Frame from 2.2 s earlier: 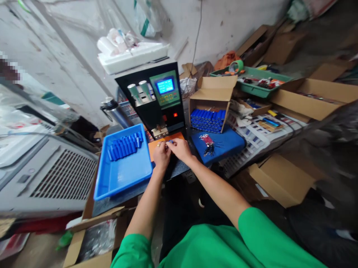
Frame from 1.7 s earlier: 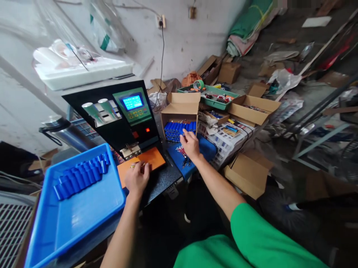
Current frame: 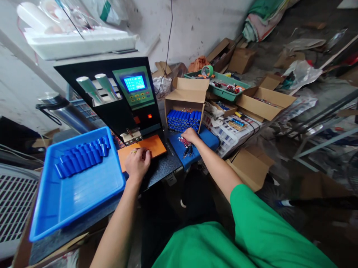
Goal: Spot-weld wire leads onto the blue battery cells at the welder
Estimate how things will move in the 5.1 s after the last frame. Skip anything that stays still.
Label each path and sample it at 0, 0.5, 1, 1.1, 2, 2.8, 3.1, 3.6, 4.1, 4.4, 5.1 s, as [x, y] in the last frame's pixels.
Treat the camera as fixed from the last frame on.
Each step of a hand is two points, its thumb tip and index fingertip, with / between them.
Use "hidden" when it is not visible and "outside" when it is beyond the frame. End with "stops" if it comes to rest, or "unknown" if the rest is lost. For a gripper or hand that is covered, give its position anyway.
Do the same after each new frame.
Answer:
thin wire lead with connector: [182, 138] [186, 128] [190, 131] [189, 130] [158, 157] [145, 158] [144, 158] stops
left hand: [149, 151]/[146, 150] [148, 151]/[146, 150] [148, 153]/[146, 152] [148, 152]/[147, 151] [156, 160]/[156, 161] [101, 170]/[101, 171] [98, 167]/[72, 175] [101, 165]/[65, 173] [101, 165]/[68, 172] [101, 165]/[72, 171] [101, 165]/[69, 171]
right hand: [182, 135]/[184, 138] [182, 121]/[188, 125] [187, 123]/[189, 130] [188, 122]/[192, 128] [158, 145]/[160, 150] [144, 155]/[148, 156] stops

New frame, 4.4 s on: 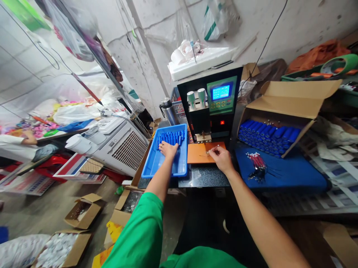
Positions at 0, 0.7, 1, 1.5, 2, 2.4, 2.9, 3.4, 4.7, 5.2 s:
thin wire lead with connector: [205, 153] [206, 153] [205, 153] [207, 152] [209, 149] stops
bunch of blue battery cells: hidden hidden [167, 139] [165, 141] [183, 137] [191, 137] [193, 138] [193, 138] [193, 140] [194, 142]
left hand: [177, 144]/[163, 142] [176, 144]/[162, 140] [173, 145]/[163, 140] [172, 144]/[166, 140] [190, 136]/[185, 134] [198, 138]/[194, 134] [200, 139]/[198, 133] [200, 140]/[196, 132] [201, 143]/[189, 133] [198, 144]/[190, 140]

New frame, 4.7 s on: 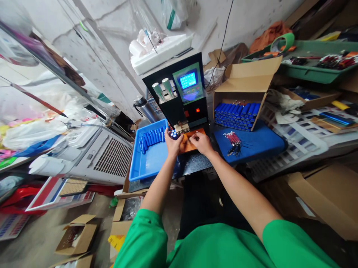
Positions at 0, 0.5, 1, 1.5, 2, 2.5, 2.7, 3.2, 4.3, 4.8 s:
blue battery cell: hidden hidden [171, 140] [182, 138] [184, 138] [185, 136] stops
left hand: [182, 135]/[169, 128] [179, 138]/[170, 135] [175, 140]/[170, 138] [183, 143]/[184, 136] [188, 138]/[188, 136] [189, 137]/[188, 134] [189, 137]/[188, 132] [188, 137]/[188, 131] [189, 137]/[188, 133] [184, 142]/[184, 139]
right hand: [190, 138]/[191, 139] [190, 138]/[191, 140] [190, 138]/[192, 139] [196, 132]/[197, 134] [194, 131]/[196, 134] [191, 130]/[193, 132] [189, 130]/[190, 133] [187, 130]/[188, 133] [188, 134]/[191, 138] [190, 132]/[195, 138]

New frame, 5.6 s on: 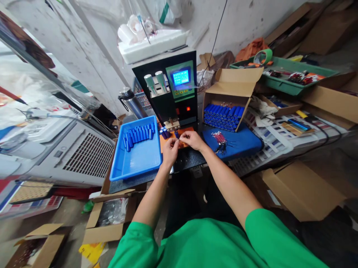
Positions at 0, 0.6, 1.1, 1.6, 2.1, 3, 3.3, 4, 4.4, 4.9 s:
thin wire lead with connector: [180, 138] [182, 136] [180, 134] [179, 132] [178, 132] [177, 132] [178, 132] [174, 133] [181, 133] [224, 101]
blue battery cell: [177, 136] [179, 140] [175, 136] [175, 135] [175, 134] [175, 135] [175, 135] [172, 136] [178, 134] [225, 105]
left hand: [179, 140]/[179, 142] [180, 143]/[179, 135] [179, 137]/[179, 136] [178, 136]/[178, 132] [177, 137]/[176, 132] [177, 137]/[175, 132] [177, 137]/[176, 132] [176, 136]/[175, 132] [178, 136]/[176, 131] [181, 137]/[180, 135]
right hand: [179, 138]/[181, 139] [183, 133]/[185, 136] [181, 132]/[185, 136] [180, 128]/[183, 133] [177, 130]/[179, 133] [177, 131]/[179, 134] [177, 130]/[179, 134] [175, 134]/[177, 134] [178, 131]/[179, 137] [221, 110]/[220, 103]

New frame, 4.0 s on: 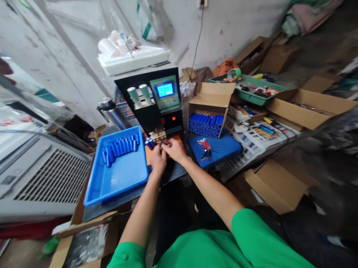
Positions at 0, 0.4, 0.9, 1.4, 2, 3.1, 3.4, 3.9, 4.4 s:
thin wire lead with connector: [162, 144] [169, 143] [208, 112] [210, 112] hidden hidden hidden hidden hidden
blue battery cell: [161, 147] [166, 145] [209, 115] [212, 116] hidden hidden hidden hidden hidden
thin wire lead with connector: hidden hidden hidden hidden [200, 140] [190, 156] [194, 151] [187, 156] [180, 162]
left hand: [164, 147]/[163, 143] [167, 147]/[164, 142] [169, 148]/[168, 146] [170, 149]/[169, 147] [171, 149]/[170, 147] [172, 151]/[171, 149] [173, 154]/[173, 150] [187, 163]/[187, 159] [179, 164]/[178, 163]
right hand: [163, 145]/[165, 145] [166, 142]/[168, 148] [206, 120]/[205, 114] [210, 119]/[210, 117] [203, 138]/[201, 139] [192, 157]/[193, 161] [194, 154]/[197, 157] [185, 160]/[189, 163] [181, 163]/[182, 160]

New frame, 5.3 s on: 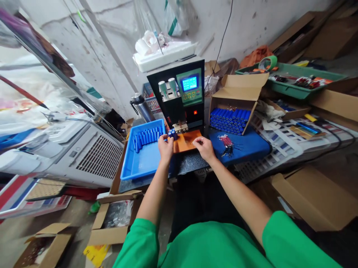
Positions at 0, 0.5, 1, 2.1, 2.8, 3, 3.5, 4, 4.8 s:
thin wire lead with connector: [194, 142] [192, 139] [188, 133] [185, 134] [186, 135] [187, 134] [189, 134] [187, 135] [187, 139]
blue battery cell: [167, 138] [177, 140] [182, 135] stops
left hand: [172, 137]/[168, 136] [181, 140]/[179, 138] [186, 138]/[186, 135] [185, 138]/[185, 135] [186, 138]/[186, 135] [186, 138]/[185, 134] [187, 147]/[187, 148] [185, 142]/[186, 144] [186, 140]/[187, 143]
right hand: [194, 142]/[194, 144] [194, 136]/[194, 137] [190, 132]/[190, 133] [186, 132]/[186, 134] [187, 135]/[188, 138] [187, 135]/[190, 138] [188, 134]/[189, 138] [187, 137]/[188, 137] [185, 137]/[191, 141]

